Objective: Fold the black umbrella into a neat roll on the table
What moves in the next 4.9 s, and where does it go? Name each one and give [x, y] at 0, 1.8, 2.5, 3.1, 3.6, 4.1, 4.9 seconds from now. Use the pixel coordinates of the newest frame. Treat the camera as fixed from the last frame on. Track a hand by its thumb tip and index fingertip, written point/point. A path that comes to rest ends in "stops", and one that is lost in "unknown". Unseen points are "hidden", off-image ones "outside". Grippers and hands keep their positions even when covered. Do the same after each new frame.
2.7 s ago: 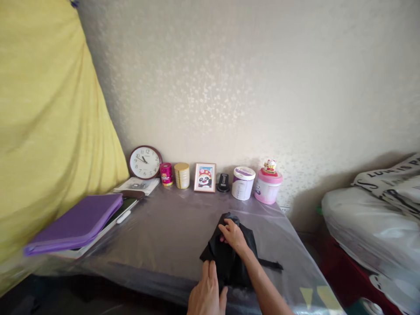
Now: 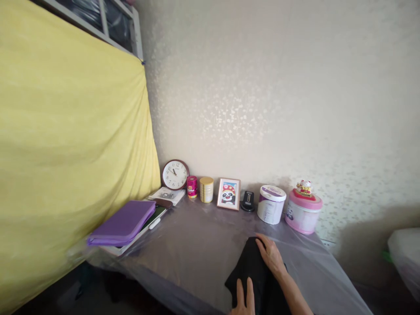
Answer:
black folding umbrella: [256, 277] [255, 283] [254, 281] [255, 284] [254, 282] [257, 286] [260, 287]
left hand: outside/[249, 280] outside/[245, 282] outside/[257, 288] outside/[248, 280] stops
right hand: [259, 241]/[256, 237] [253, 249]/[253, 244] [245, 258]/[239, 256] [248, 253]/[242, 251] [256, 238]/[251, 236] [259, 239]/[254, 235] [273, 262]/[267, 258]

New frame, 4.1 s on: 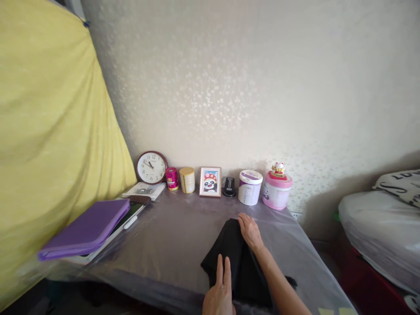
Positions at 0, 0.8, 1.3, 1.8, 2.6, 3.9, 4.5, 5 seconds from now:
black folding umbrella: [236, 262] [238, 263] [236, 265] [234, 261] [233, 263] [234, 254] [227, 256] [229, 255]
left hand: [220, 305]/[228, 258] [220, 307]/[228, 258] [220, 308]/[230, 257] [218, 305]/[230, 257] [220, 302]/[224, 255] [209, 289]/[203, 246] [214, 299]/[203, 255] [209, 298]/[205, 253]
right hand: [238, 220]/[234, 217] [250, 238]/[244, 236] [227, 231]/[221, 228] [219, 227]/[218, 233] [223, 225]/[219, 228] unknown

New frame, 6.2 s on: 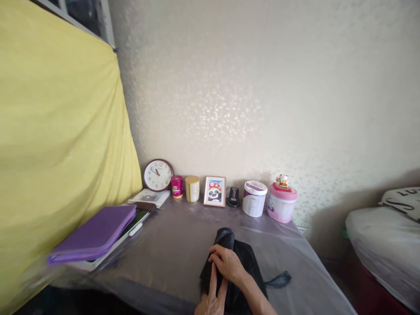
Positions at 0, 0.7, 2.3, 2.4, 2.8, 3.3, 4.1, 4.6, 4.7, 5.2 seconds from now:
left hand: [212, 310]/[227, 273] [216, 302]/[220, 272] outside/[215, 270] outside/[216, 273] outside/[211, 279] outside/[224, 271] [209, 307]/[217, 268] outside/[217, 267] outside/[216, 267] [215, 311]/[216, 268]
right hand: [214, 256]/[208, 256] [219, 230]/[215, 232] unknown

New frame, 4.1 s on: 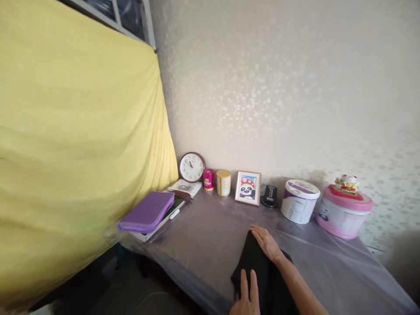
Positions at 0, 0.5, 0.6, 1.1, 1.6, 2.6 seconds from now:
black folding umbrella: [261, 274] [265, 279] [264, 277] [268, 279] [265, 277] [259, 277]
left hand: [243, 310]/[252, 272] outside/[253, 271] outside/[252, 271] outside/[252, 273] outside/[251, 272] outside/[244, 286]
right hand: [253, 231]/[248, 229] [263, 240]/[259, 234] [279, 240]/[275, 235] [300, 270]/[295, 272] [280, 255]/[276, 255] [247, 245]/[244, 243]

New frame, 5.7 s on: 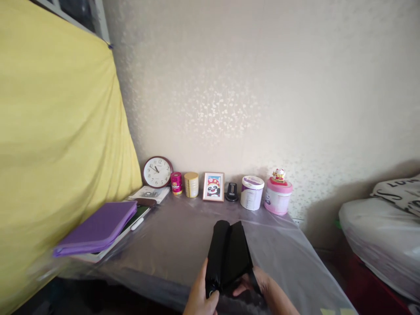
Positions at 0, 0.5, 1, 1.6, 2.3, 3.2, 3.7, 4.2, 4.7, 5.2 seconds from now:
left hand: [216, 291]/[208, 258] [214, 294]/[209, 258] [215, 298]/[210, 262] [213, 299]/[209, 270] [213, 300]/[216, 263] unknown

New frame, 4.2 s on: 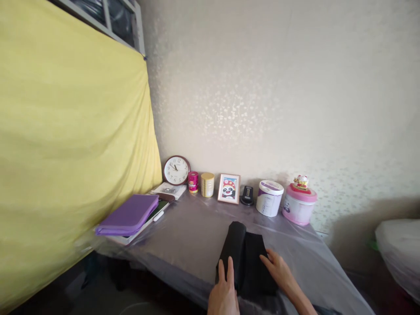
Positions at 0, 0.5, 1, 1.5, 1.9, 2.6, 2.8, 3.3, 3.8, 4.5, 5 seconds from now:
left hand: [228, 296]/[230, 258] [227, 295]/[229, 267] [229, 294]/[228, 266] [227, 297]/[231, 260] [225, 295]/[230, 259] [227, 294]/[228, 257] [227, 292]/[228, 257] [228, 291]/[229, 257] [227, 296]/[228, 263] [231, 300]/[234, 257] [227, 293]/[229, 258]
right hand: [261, 253]/[259, 250] [229, 239]/[230, 233] [223, 242]/[221, 247] [227, 249]/[221, 249] [227, 243]/[222, 244] [256, 228]/[251, 230] [267, 249]/[264, 256] [256, 250]/[254, 248] [229, 240]/[228, 235] [221, 240]/[220, 251] [228, 245]/[221, 246]

